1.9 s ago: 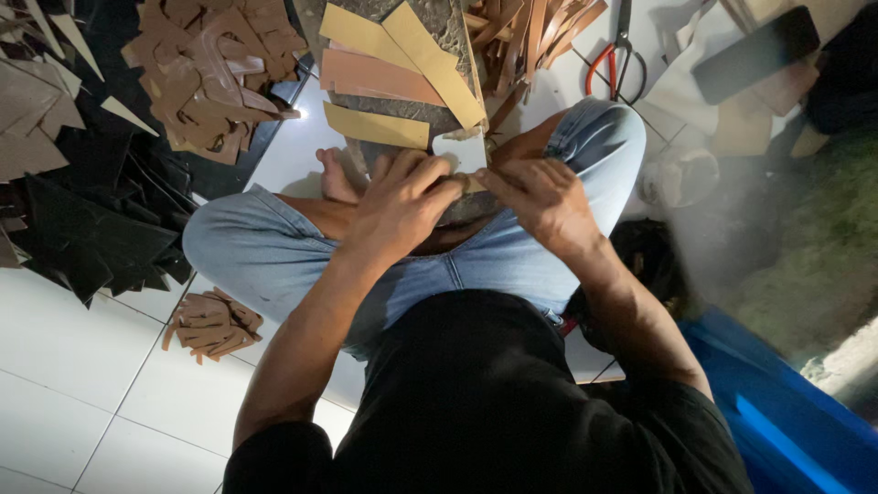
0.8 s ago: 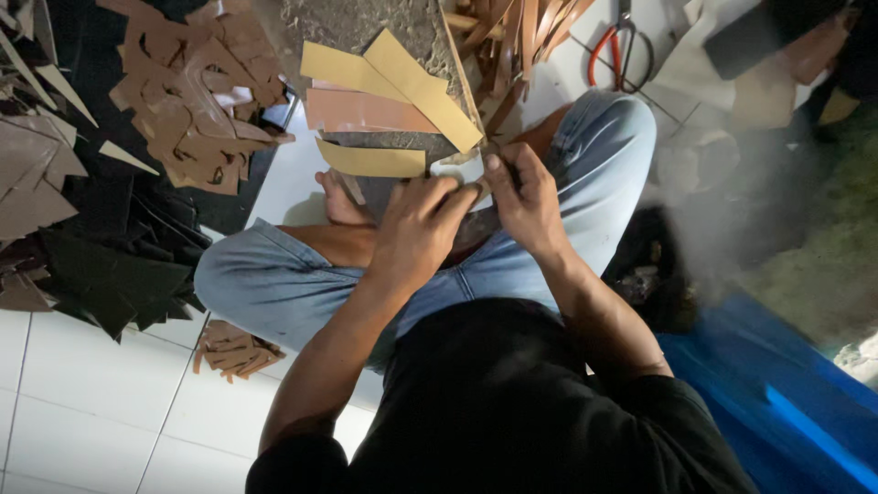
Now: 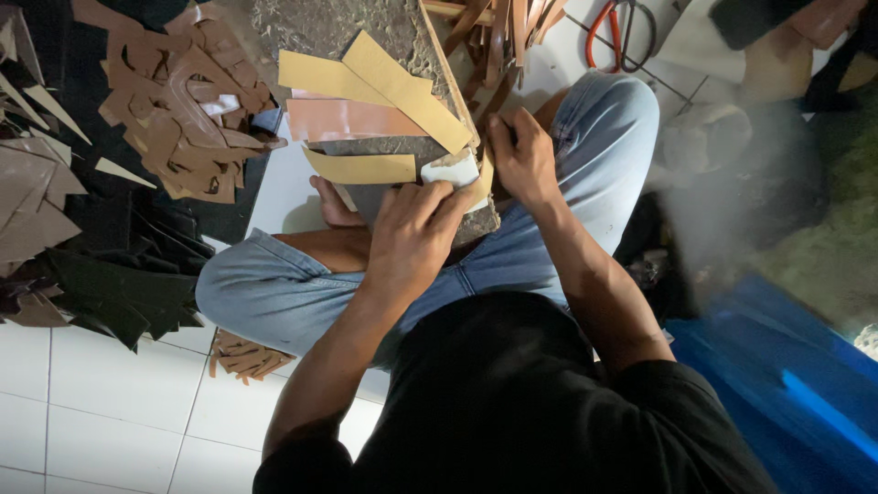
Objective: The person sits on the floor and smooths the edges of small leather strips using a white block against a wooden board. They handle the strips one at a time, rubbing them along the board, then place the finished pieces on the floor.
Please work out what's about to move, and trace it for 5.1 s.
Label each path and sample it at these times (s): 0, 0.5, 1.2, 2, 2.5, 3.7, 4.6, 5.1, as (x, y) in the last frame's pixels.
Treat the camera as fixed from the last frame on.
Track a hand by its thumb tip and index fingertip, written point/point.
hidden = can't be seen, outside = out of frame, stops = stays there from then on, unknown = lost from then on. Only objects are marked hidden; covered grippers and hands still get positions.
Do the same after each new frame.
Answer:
tan leather strip: (486, 172) (520, 146) (450, 190) (449, 195) (470, 174) (485, 171) hidden hidden
long yellow-tan leather strip: (407, 92) (407, 92) (407, 92) (407, 92) (407, 92) (407, 92) (407, 92) (438, 196)
left hand: (455, 214)/(475, 184) (468, 214)/(482, 187) (449, 221)/(445, 196) (447, 210)/(450, 195) (466, 201)/(468, 181) (457, 219)/(480, 186) (400, 208)/(395, 184) (446, 218)/(450, 181)
right hand: (495, 121)/(501, 123) (572, 92)/(572, 90) (480, 189)/(474, 173) (491, 194)/(464, 184) (484, 153)/(487, 153) (496, 119)/(509, 127) (479, 115)/(487, 95) (476, 204)/(465, 196)

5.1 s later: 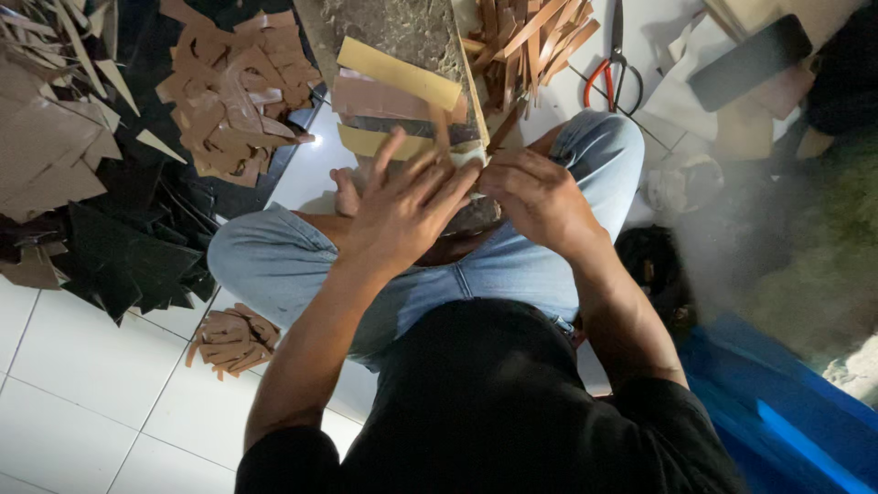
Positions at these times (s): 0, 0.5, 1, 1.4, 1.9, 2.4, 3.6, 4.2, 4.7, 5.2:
long yellow-tan leather strip: (464, 173) (471, 183) (474, 190) (485, 178) (489, 185) (508, 158) (454, 176) (456, 182) (484, 171) (487, 182)
left hand: (466, 198)/(477, 162) (463, 197)/(463, 175) (452, 199)/(470, 186) (475, 197)/(484, 177) (463, 208)/(489, 181) (465, 205)/(480, 178) (460, 194)/(459, 170) (458, 199)/(464, 181) (477, 190)/(482, 172) (460, 207)/(477, 191)
right hand: (494, 190)/(486, 179) (487, 179)/(482, 167) (512, 187)/(491, 181) (498, 158)/(497, 166) (512, 147)/(518, 155) (529, 127)/(535, 132) (483, 175)/(474, 160) (488, 181)/(475, 172) (500, 156)/(501, 162) (504, 154)/(504, 163)

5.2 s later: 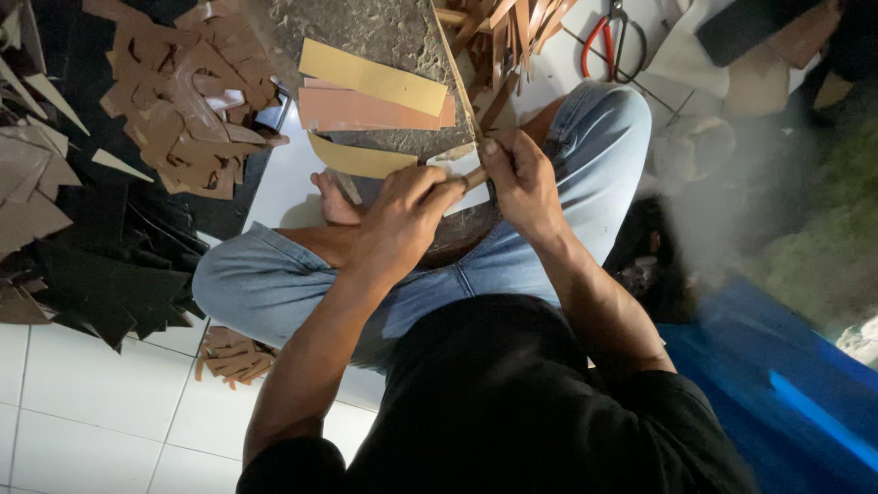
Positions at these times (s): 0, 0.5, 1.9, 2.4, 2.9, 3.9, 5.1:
curved yellow-tan leather strip: (362, 161) (362, 161) (390, 161) (441, 181) (452, 185) (469, 175) (484, 172)
left hand: (446, 207)/(461, 189) (450, 211)/(488, 177) (403, 178)/(393, 154) (446, 200)/(434, 168) (439, 197)/(446, 180) (443, 203)/(464, 174) (474, 165)/(475, 137)
right hand: (487, 143)/(488, 152) (502, 135)/(508, 150) (515, 114)/(526, 92) (462, 174)/(457, 158) (482, 183)/(462, 169) (494, 133)/(501, 139) (451, 240)/(469, 232)

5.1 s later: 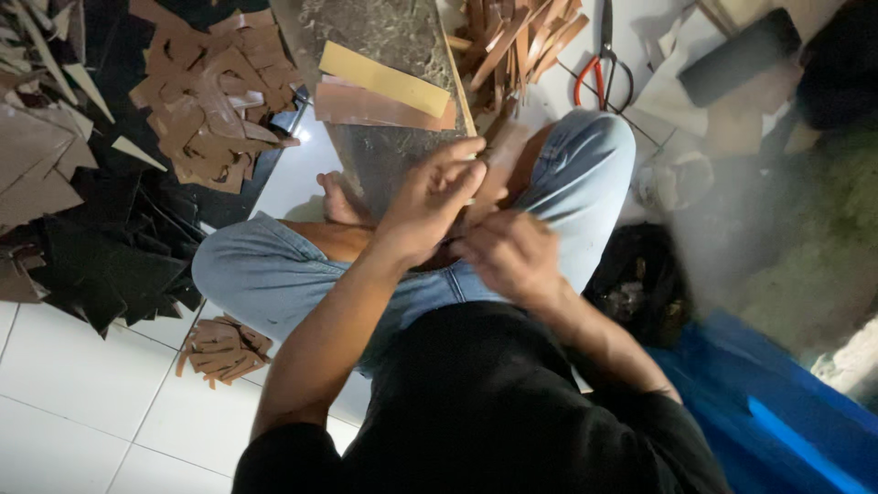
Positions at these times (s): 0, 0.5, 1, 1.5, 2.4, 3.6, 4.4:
curved yellow-tan leather strip: (491, 178) (454, 179) (458, 184) (479, 175) (480, 172) hidden hidden
rectangular yellow-tan leather strip: (384, 80) (384, 80) (384, 80) (384, 80) (384, 80) (384, 83) (462, 178)
left hand: (482, 173)/(484, 148) (449, 203)/(445, 181) (454, 202)/(452, 179) (466, 196)/(464, 180) (450, 201)/(479, 170) (381, 120)/(418, 81) (450, 200)/(451, 165)
right hand: (455, 244)/(473, 235) (474, 182)/(468, 161) (482, 186)/(473, 172) (499, 159)/(497, 164) (498, 134)/(503, 140) (535, 81)/(552, 63) (481, 176)/(474, 157)

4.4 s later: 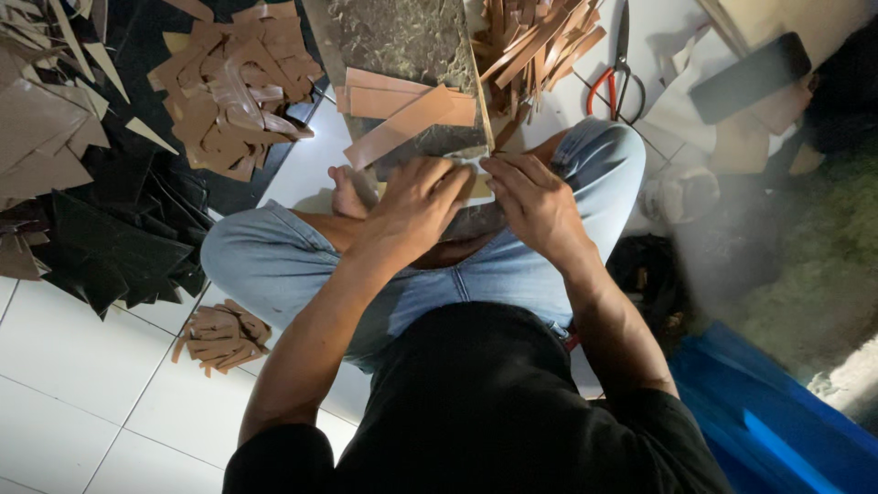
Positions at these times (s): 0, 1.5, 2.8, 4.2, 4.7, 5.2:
rectangular yellow-tan leather strip: (479, 185) (495, 184) (489, 176) (492, 184) (494, 187) (506, 178)
left hand: (464, 206)/(468, 172) (464, 207)/(487, 186) (465, 202)/(481, 164) (468, 204)/(486, 185) (465, 210)/(496, 183) (477, 208)/(501, 183)
right hand: (497, 185)/(492, 166) (517, 146)/(522, 151) (488, 215)/(494, 207) (506, 160)/(507, 162) (514, 151)/(520, 158) (518, 140)/(525, 147)

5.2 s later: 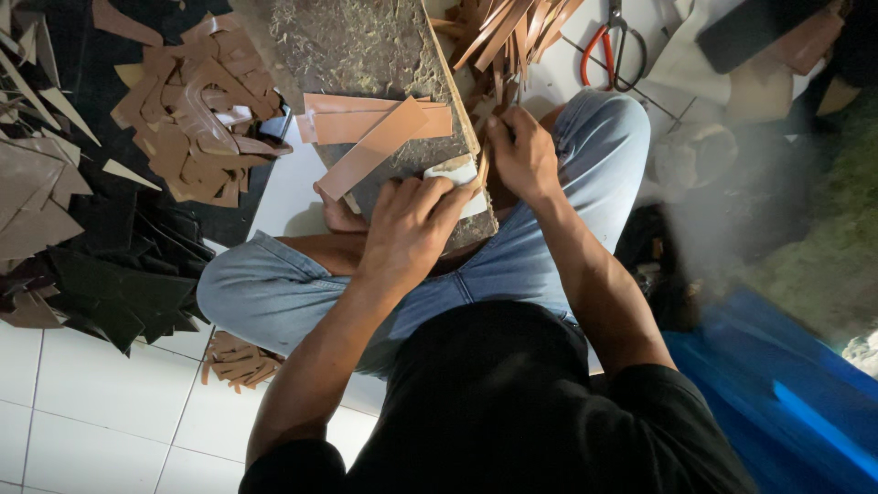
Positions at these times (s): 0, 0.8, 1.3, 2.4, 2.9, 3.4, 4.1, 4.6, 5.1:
glossy light-brown leather strip: (373, 148) (385, 140) (433, 172) (465, 209) (468, 191) (471, 198) (479, 159) (532, 90) (445, 187)
left hand: (454, 211)/(474, 182) (413, 172)/(410, 138) (416, 182)/(421, 168) (456, 215)/(459, 201) (465, 205)/(464, 192) (446, 219)/(466, 200) (447, 207)/(478, 170) (468, 190)/(462, 158) (429, 178)/(442, 151)
right hand: (493, 120)/(502, 125) (574, 40)/(589, 38) (503, 130)/(509, 112) (495, 194)/(477, 187) (484, 166)/(483, 167) (491, 152)/(495, 158) (490, 99)/(496, 98) (600, 34)/(598, 41) (463, 186)/(466, 176)

